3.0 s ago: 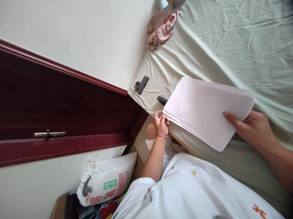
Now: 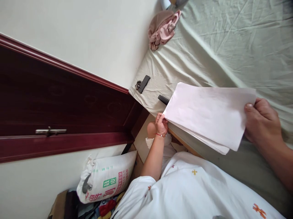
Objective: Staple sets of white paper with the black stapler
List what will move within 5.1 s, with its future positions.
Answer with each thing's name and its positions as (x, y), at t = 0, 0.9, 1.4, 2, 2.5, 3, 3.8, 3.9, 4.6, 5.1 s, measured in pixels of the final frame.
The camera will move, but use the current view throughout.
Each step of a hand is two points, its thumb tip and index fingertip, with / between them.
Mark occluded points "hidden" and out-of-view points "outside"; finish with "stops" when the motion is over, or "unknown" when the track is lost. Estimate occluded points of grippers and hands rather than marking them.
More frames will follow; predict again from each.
stack of white paper: (210, 117) (210, 116) (209, 114) (208, 113) (205, 113) (200, 124) (208, 120) (208, 126) (206, 108) (215, 102)
left hand: (164, 114)/(162, 118) (168, 116)/(165, 111) (167, 113)/(164, 114) (165, 112)/(165, 113) (156, 111)/(163, 109) (165, 114)/(164, 110) (168, 120)/(167, 115) (167, 121)/(168, 114) (168, 111)/(170, 116) (175, 113)/(173, 114)

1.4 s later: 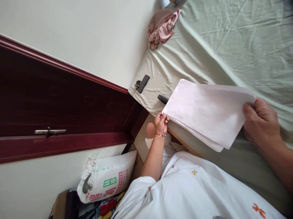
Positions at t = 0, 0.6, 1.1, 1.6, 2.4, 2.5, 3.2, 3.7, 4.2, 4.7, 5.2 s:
stack of white paper: (209, 114) (208, 113) (205, 113) (200, 124) (208, 119) (208, 126) (206, 108) (215, 102) stops
left hand: (166, 113)/(164, 113) (164, 112)/(165, 113) (155, 111)/(162, 109) (165, 114)/(164, 110) (168, 120)/(167, 115) (166, 121)/(168, 114) (167, 111)/(170, 115) (174, 113)/(172, 114) (172, 109)/(168, 111) (170, 107)/(168, 108) (163, 111)/(168, 100)

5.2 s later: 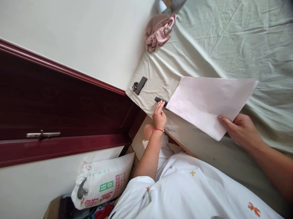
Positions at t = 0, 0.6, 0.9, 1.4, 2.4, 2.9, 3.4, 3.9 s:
stack of white paper: (210, 105) (210, 104) (211, 104) (220, 94) (199, 108) (204, 104) (207, 103) (208, 103)
left hand: (160, 112)/(166, 102) (161, 113)/(167, 102) (161, 114)/(168, 103) (166, 113)/(159, 103) (161, 117)/(161, 121) (164, 119)/(163, 122) (163, 119)/(162, 124) (164, 119)/(161, 125)
right hand: (218, 118)/(217, 123) (217, 117)/(217, 123) (217, 118)/(217, 123) (227, 111)/(226, 109) (217, 115)/(214, 112) (221, 112)/(218, 109) (222, 111)/(219, 108) (223, 111)/(220, 107)

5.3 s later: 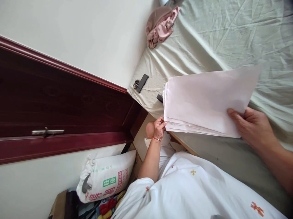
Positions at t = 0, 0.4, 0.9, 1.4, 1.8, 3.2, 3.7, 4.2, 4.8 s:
stack of white paper: (210, 103) (209, 103) (210, 102) (209, 102) (209, 103) (211, 112) (210, 108) (214, 116) (209, 104)
left hand: (167, 122)/(165, 122) (167, 122)/(166, 121) (163, 119)/(165, 121) (167, 119)/(165, 122) (163, 118)/(165, 121) (165, 115)/(161, 112) (170, 116)/(168, 113) (175, 121)/(175, 116) (174, 115)/(174, 114)

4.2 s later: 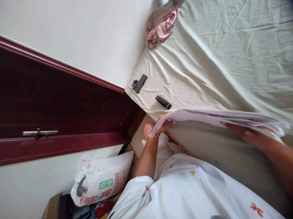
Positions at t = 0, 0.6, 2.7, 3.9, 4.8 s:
stack of white paper: (213, 118) (209, 106) (209, 127) (223, 96) (216, 100)
left hand: (174, 122)/(174, 118) (173, 117)/(173, 115) (171, 123)/(175, 120) (165, 108)/(164, 109) (163, 111)/(165, 101)

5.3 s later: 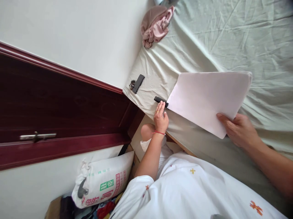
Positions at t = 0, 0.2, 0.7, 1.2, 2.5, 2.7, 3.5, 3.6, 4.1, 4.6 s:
stack of white paper: (209, 100) (208, 100) (217, 93) (193, 111) (209, 102) (209, 102) (211, 102) stops
left hand: (164, 113)/(165, 101) (162, 114)/(166, 102) (165, 114)/(164, 101) (151, 114)/(160, 114) (166, 117)/(163, 120) (165, 116)/(163, 121) stops
right hand: (215, 115)/(217, 123) (215, 115)/(217, 124) (225, 112)/(223, 117) (217, 118)/(217, 125) (227, 110)/(223, 112) stops

